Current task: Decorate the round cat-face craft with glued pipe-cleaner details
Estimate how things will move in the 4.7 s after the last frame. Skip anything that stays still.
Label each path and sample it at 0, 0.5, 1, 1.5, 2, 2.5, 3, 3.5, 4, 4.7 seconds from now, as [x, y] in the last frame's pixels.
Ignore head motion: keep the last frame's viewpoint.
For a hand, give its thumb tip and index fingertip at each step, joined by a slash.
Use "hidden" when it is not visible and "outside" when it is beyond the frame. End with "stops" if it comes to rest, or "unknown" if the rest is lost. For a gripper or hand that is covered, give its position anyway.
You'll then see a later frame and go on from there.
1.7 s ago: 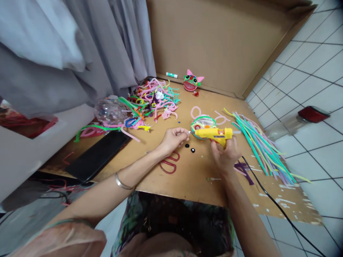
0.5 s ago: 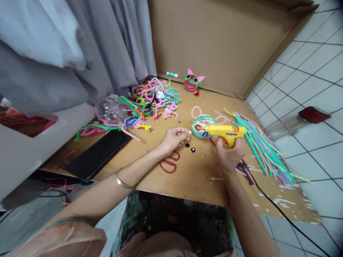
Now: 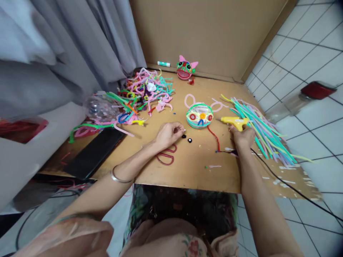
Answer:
small white eye dot: [185, 130] [189, 127] [192, 132] [194, 132] [194, 133] [193, 134] stops
left hand: [185, 132]/[183, 134] [190, 129]/[187, 132] [194, 134]/[191, 137] [184, 132]/[185, 131] [183, 138]/[185, 137] [187, 137]/[187, 136] [191, 139]/[190, 135] stops

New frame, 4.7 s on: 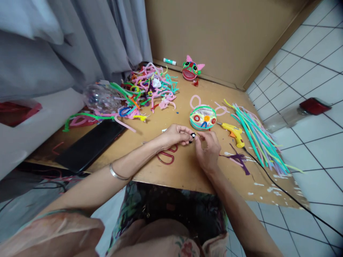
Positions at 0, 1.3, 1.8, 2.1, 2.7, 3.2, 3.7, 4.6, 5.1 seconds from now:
yellow hot glue gun: [235, 132] [235, 132] [235, 132] [235, 132] [235, 132] [235, 132] [233, 131] [254, 124] [244, 132]
small white eye dot: [193, 135] hidden hidden hidden hidden hidden hidden [190, 126] [196, 134]
small black eye disc: [193, 135] [191, 133] [190, 128] [186, 122] [178, 111] [187, 122] [188, 122] [190, 126] [196, 134]
small black eye disc: [190, 142] [190, 142] [190, 140] [191, 140] [222, 131] [202, 144] stops
left hand: [194, 140]/[194, 137] [195, 131]/[191, 133] [194, 132]/[190, 131] [191, 125]/[185, 126] [181, 113]/[176, 115] [192, 125]/[186, 123] [193, 126]/[187, 125] [191, 130]/[190, 128] [197, 138]/[194, 136]
right hand: [197, 138]/[195, 135] [201, 137]/[197, 137] [190, 141]/[188, 141] [192, 142]/[191, 143] [222, 132]/[223, 132] [215, 137]/[213, 136] [228, 132]/[240, 135] [248, 128]/[250, 131] [241, 134]/[247, 137]

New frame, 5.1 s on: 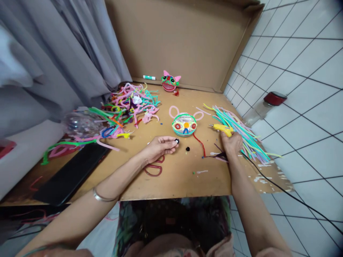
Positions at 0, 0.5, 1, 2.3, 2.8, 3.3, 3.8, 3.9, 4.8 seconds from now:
yellow hot glue gun: [225, 130] [230, 124] [202, 127] [199, 131] [198, 131] stops
right hand: [223, 133]/[229, 134] [225, 129]/[231, 130] [199, 134]/[207, 130] [197, 137]/[206, 132] [197, 138]/[205, 133] stops

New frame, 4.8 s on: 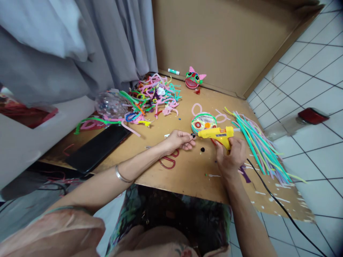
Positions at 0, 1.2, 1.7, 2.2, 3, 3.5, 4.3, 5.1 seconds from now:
yellow hot glue gun: [219, 134] [244, 148] stops
small white eye dot: hidden hidden hidden hidden [224, 126] [218, 129] stops
small black eye disc: [194, 136] [198, 138] [200, 141] [200, 142] [224, 126] [218, 129] stops
left hand: [196, 138]/[196, 140] [199, 140]/[197, 143] [201, 144]/[197, 146] [201, 144]/[198, 148] [189, 112]/[186, 112] unknown
right hand: [217, 142]/[225, 139] [226, 147]/[227, 144] [204, 147]/[201, 146] [204, 146]/[201, 145] [225, 129]/[223, 130] [218, 131]/[217, 132] [213, 130]/[213, 134] [218, 129]/[220, 129]

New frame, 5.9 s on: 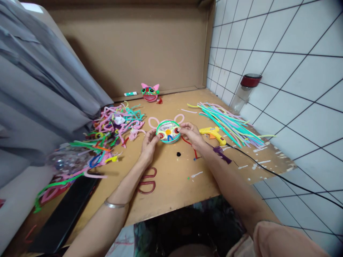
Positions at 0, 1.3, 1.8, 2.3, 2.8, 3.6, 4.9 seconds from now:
left hand: [160, 136]/[158, 131] [159, 135]/[157, 131] [159, 136]/[156, 131] [147, 136]/[144, 134] [149, 139]/[147, 137] [156, 140]/[157, 138] [174, 149]/[176, 155]
right hand: [178, 129]/[181, 127] [180, 129]/[181, 128] [182, 130]/[183, 128] [189, 125]/[190, 129] [195, 123]/[194, 128] [181, 149]/[181, 150] [178, 152]/[180, 152]

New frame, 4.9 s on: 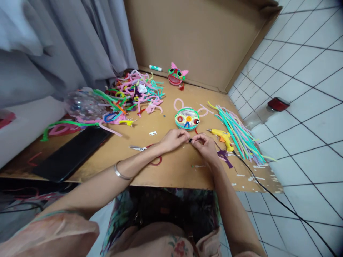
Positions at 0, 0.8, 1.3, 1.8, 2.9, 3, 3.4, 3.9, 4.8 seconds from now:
yellow hot glue gun: [223, 136] [223, 136] [223, 136] [223, 136] [230, 135] [223, 136] [214, 139] stops
right hand: [192, 141]/[192, 142] [196, 136]/[197, 137] [192, 140]/[195, 140] [193, 140]/[195, 140] [221, 138]/[228, 137] [217, 140]/[224, 138] [212, 143]/[216, 138] [213, 143]/[216, 140] [215, 144]/[216, 141]

